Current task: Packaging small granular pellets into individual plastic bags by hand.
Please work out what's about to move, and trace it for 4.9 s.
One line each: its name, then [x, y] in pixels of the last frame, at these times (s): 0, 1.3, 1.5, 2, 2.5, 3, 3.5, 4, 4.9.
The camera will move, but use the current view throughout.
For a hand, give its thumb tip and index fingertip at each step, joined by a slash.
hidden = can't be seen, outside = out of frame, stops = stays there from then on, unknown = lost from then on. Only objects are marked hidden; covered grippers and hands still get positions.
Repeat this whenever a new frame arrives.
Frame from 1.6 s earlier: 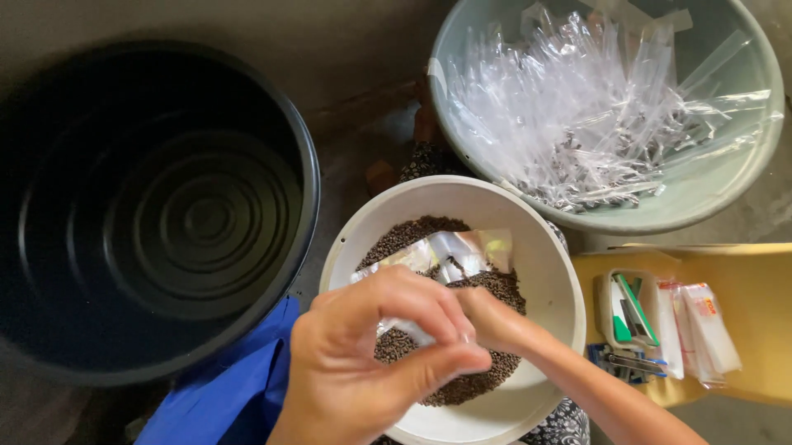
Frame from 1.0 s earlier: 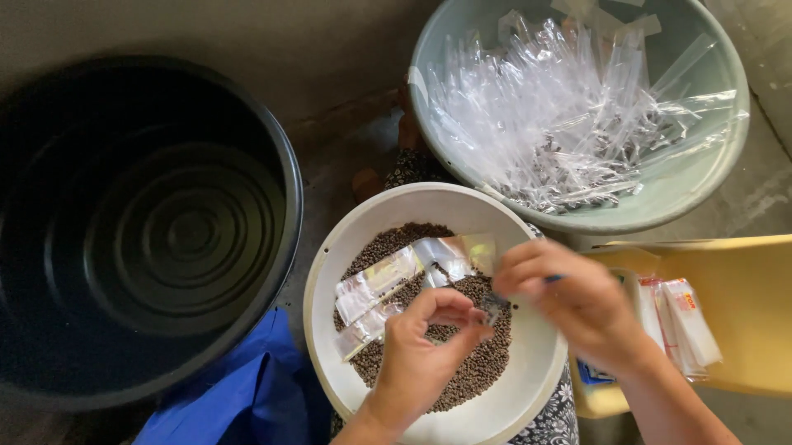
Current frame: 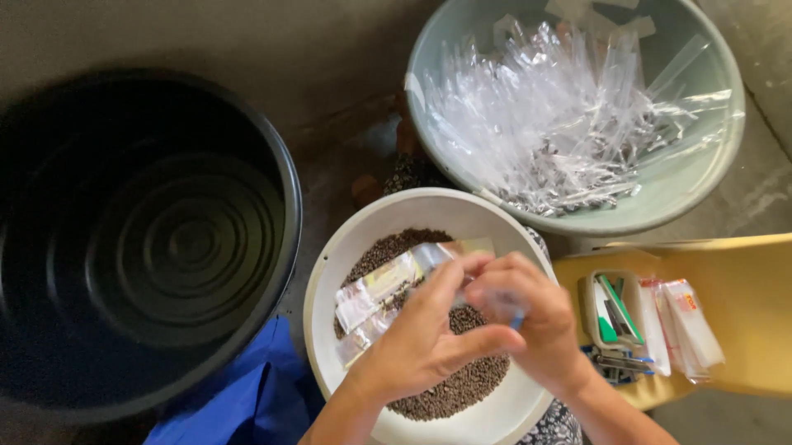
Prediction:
small blue scoop: [516, 318] [491, 307] [484, 310] [596, 191] [539, 244] [472, 307] [518, 284] [582, 254] [491, 311]
narrow clear plastic bag: [493, 297] [453, 309] [449, 288] [579, 167] hidden hidden hidden hidden hidden
narrow clear plastic bag: hidden hidden hidden hidden [477, 278] [447, 367] [457, 340] [507, 274] [461, 306]
left hand: [511, 346]/[499, 262] [455, 328]/[452, 327] [438, 280]/[443, 283] [480, 245]/[487, 240] [495, 287]/[512, 269] [463, 360]/[446, 353] [492, 312]/[468, 280] [465, 301]/[471, 319] [461, 315]/[466, 284]
right hand: [472, 327]/[467, 294] [463, 313]/[458, 323] [461, 303]/[456, 312] [578, 187]/[587, 190] [473, 296]/[458, 279] [468, 296]/[468, 318] [491, 315]/[478, 296] [556, 253]/[552, 258] [460, 320]/[460, 318]

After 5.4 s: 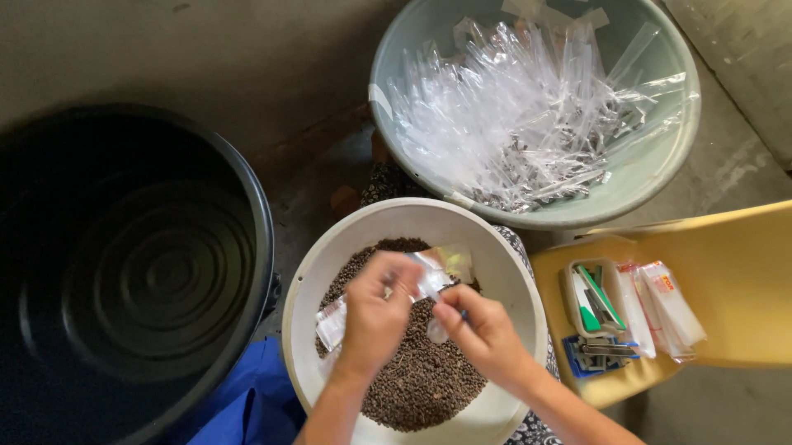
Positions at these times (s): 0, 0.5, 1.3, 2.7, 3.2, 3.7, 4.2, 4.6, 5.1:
small blue scoop: [460, 316] [577, 197] hidden hidden [459, 302] [475, 301] [479, 301] [513, 270] [551, 236]
narrow clear plastic bag: [432, 300] [556, 172] hidden hidden hidden hidden hidden hidden hidden
narrow clear plastic bag: hidden hidden [395, 369] [412, 353] [433, 310] [441, 317] [443, 315] [437, 248] hidden
left hand: [418, 273]/[422, 277] [460, 261]/[462, 259] [405, 365]/[353, 343] [401, 282]/[410, 266] [430, 301]/[428, 292] [442, 300]/[444, 303] [444, 291]/[440, 294] [385, 198]/[386, 197] [455, 276]/[455, 276]
right hand: [439, 313]/[433, 317] [563, 192]/[572, 191] [432, 352]/[426, 353] [444, 385]/[413, 377] [445, 311]/[443, 311] [446, 301]/[438, 292] [458, 300]/[451, 306] [489, 297]/[488, 304] [565, 189]/[539, 203]

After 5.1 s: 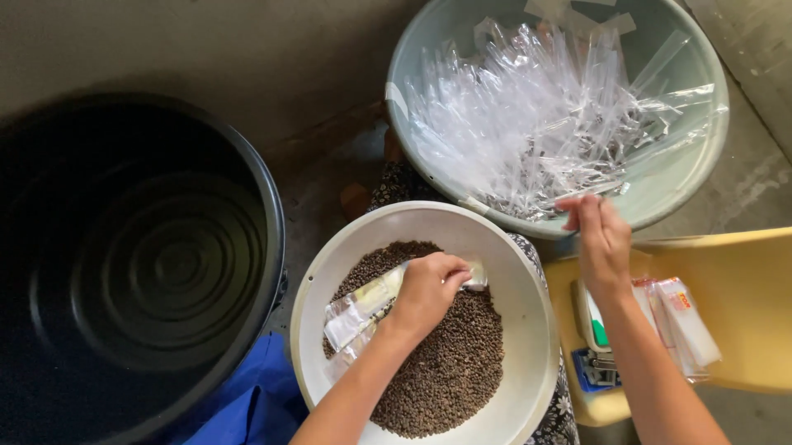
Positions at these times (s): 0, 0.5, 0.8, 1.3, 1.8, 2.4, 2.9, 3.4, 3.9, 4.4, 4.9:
small blue scoop: [568, 241] [491, 288] [448, 314] [538, 279] [557, 268] [464, 300] [488, 340] [497, 346] [563, 196] [539, 234] [487, 303]
narrow clear plastic bag: [468, 274] [462, 356] [406, 373] [465, 328] [478, 313] [453, 332] [445, 365] [431, 279] hidden hidden hidden
flat clear plastic bag: hidden hidden hidden hidden hidden hidden hidden hidden [435, 258] [349, 279] [349, 279]
left hand: [468, 276]/[469, 276] [478, 382]/[451, 365] [436, 359]/[401, 355] [469, 337]/[453, 316] [466, 336]/[475, 350] [451, 333]/[459, 343] [443, 341]/[447, 333] [379, 216]/[387, 221] [439, 263]/[443, 251] [462, 266]/[469, 265] [456, 281]/[461, 269]
right hand: [587, 194]/[557, 207] [445, 323]/[432, 309] [438, 312]/[442, 329] [519, 292]/[498, 283] [528, 271]/[525, 275] [455, 305]/[462, 309] [465, 353]/[463, 368] [470, 345]/[470, 353] [544, 192]/[553, 184] [513, 226]/[517, 215] [499, 268]/[478, 268]

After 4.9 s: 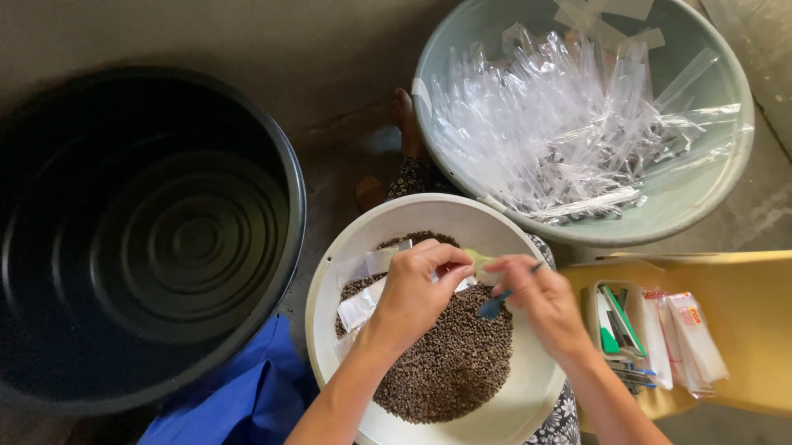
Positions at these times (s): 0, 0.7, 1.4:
small blue scoop: [500, 299] [523, 290] [555, 276]
narrow clear plastic bag: [476, 265] [457, 371] [472, 316]
left hand: [472, 275]/[478, 263] [485, 387]/[453, 368] [481, 328]/[466, 307]
right hand: [515, 266]/[492, 265] [499, 308]/[506, 302] [521, 302]/[504, 293]

